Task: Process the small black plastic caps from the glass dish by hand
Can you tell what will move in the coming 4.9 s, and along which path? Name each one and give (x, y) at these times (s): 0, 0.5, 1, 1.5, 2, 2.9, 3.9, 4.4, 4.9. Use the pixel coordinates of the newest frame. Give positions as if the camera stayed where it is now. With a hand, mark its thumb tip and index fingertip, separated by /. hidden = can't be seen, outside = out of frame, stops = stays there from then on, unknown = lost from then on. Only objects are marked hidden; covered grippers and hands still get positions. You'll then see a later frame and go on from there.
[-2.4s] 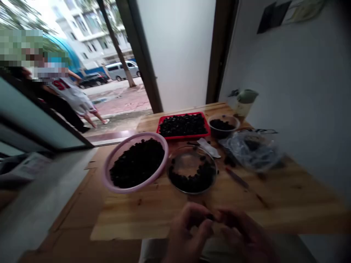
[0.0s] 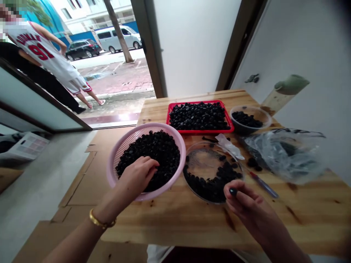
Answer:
small black plastic cap: (233, 192) (235, 197) (229, 193) (229, 188) (232, 190) (227, 197) (219, 207) (226, 222) (223, 223)
black plastic ring housing: hidden hidden (181, 176) (214, 189) (218, 191) (213, 194) (217, 207) (223, 222) (221, 224)
left hand: (155, 166)/(159, 167) (154, 158)/(156, 159) (178, 177)/(180, 177) (215, 191)/(221, 187) (221, 196)/(224, 187) (215, 199)/(210, 189) (215, 212)/(215, 203) (223, 225)/(228, 219) (220, 226)/(226, 221)
right hand: (234, 192)/(231, 189) (235, 195)/(232, 194) (230, 192)/(225, 190) (233, 188)/(227, 186) (236, 190)/(230, 188) (227, 202)/(224, 196) (223, 212)/(217, 206) (229, 241)/(221, 206) (226, 237)/(221, 220)

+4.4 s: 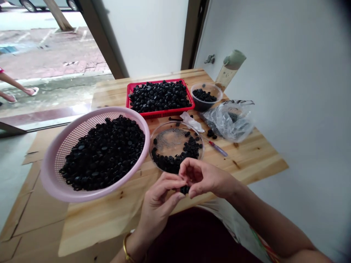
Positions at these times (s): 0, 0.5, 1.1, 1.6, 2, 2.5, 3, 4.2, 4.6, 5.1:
small black plastic cap: (185, 189) (183, 191) (181, 186) (171, 178) (177, 177) (180, 177) (179, 180) (176, 181) (164, 169) (169, 171)
black plastic ring housing: (184, 190) (182, 192) (180, 186) (170, 179) (177, 177) (180, 177) (179, 180) (176, 181) (164, 169) (169, 171)
small red and blue screwdriver: (218, 148) (218, 148) (218, 148) (218, 148) (218, 148) (218, 148) (218, 148) (218, 148) (216, 148) (212, 183)
left hand: (184, 193)/(187, 186) (181, 194)/(185, 188) (179, 188)/(184, 182) (170, 182)/(174, 175) (173, 175)/(182, 178) (177, 172)/(188, 179) (175, 174)/(189, 182) (174, 175)/(184, 180) (161, 162)/(172, 171) (167, 164)/(178, 172)
right hand: (187, 204)/(183, 177) (185, 202)/(183, 188) (181, 193)/(180, 184) (174, 183)/(170, 176) (180, 180)/(172, 174) (183, 179)/(176, 174) (182, 181)/(174, 177) (189, 175)/(185, 160) (219, 150)/(214, 146) (211, 186)/(194, 178)

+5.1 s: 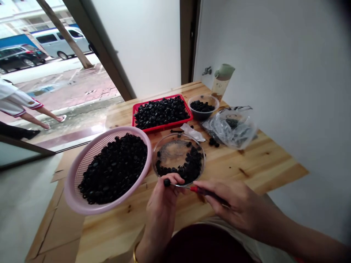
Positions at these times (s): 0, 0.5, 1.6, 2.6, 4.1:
small black plastic cap: (167, 183) (171, 186) (165, 176) (168, 179) (174, 171)
black plastic ring housing: (167, 183) (171, 186) (165, 176) (168, 179) (174, 171)
small red and blue screwdriver: (208, 194) (201, 194) (181, 190) (190, 187) (185, 181)
left hand: (165, 176)/(176, 183) (167, 180)/(179, 187) (160, 171)/(172, 174) (166, 174)/(178, 180) (171, 166)/(182, 171)
right hand: (208, 196)/(190, 188) (209, 200)/(191, 190) (192, 207)/(183, 185) (201, 200)/(183, 183) (199, 197)/(186, 177)

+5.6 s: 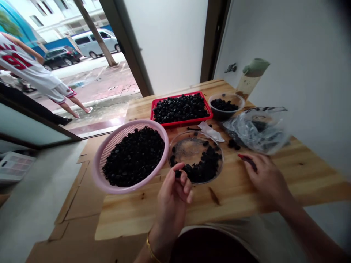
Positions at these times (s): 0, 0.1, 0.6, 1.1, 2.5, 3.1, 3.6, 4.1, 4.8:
small black plastic cap: (178, 174) (175, 174) (175, 172) (170, 177) hidden hidden hidden hidden hidden
black plastic ring housing: (178, 174) (175, 174) (175, 172) (170, 177) hidden hidden hidden hidden hidden
small black plastic cap: hidden hidden hidden hidden (231, 152) (212, 155) (204, 159) (200, 159) (197, 161)
left hand: (177, 170)/(182, 165) (177, 171)/(182, 165) (176, 170)/(179, 167) (171, 175)/(172, 173) (197, 149)/(199, 153) (205, 149)/(200, 150) (205, 155)/(199, 156) (194, 155)/(195, 159) (192, 156)/(191, 158)
right hand: (245, 161)/(240, 155) (244, 160)/(239, 155) (240, 162)/(237, 153) (203, 151)/(202, 152) (231, 155)/(227, 152) (211, 157)/(208, 152) (202, 161)/(200, 158) (198, 161)/(197, 159) (194, 163)/(195, 160)

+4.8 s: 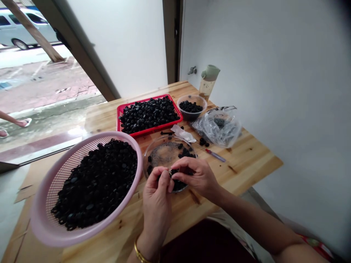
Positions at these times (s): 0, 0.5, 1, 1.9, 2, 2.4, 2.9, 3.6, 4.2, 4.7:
black plastic ring housing: hidden hidden hidden (167, 181) (168, 183) (173, 183) (171, 184) (169, 186) (170, 194) (171, 197)
small black plastic cap: (174, 172) (173, 174) (173, 176) (179, 178) (178, 179) (180, 179) (183, 181) (180, 184) (173, 194) (174, 197)
left hand: (168, 169)/(168, 171) (169, 174)/(170, 176) (168, 175)/(171, 178) (167, 181)/(166, 170) (171, 183)/(167, 170) (173, 187)/(172, 177) (171, 188)/(171, 181) (167, 190)/(170, 181) (169, 196)/(171, 187) (170, 200)/(173, 191)
right hand: (171, 177)/(171, 172) (170, 179)/(170, 173) (175, 176)/(171, 172) (180, 181)/(179, 176) (179, 183)/(177, 179) (181, 180)/(181, 176) (182, 185)/(182, 179) (179, 188)/(178, 184) (176, 198)/(171, 195) (176, 201)/(171, 197)

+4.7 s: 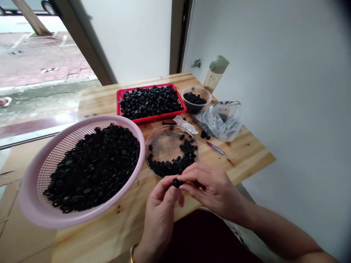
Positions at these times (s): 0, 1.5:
black plastic ring housing: (176, 183) (189, 204)
small black plastic cap: (179, 183) (193, 204)
left hand: (174, 186)/(176, 178) (184, 204)/(192, 198)
right hand: (182, 186)/(177, 182) (197, 225)/(186, 198)

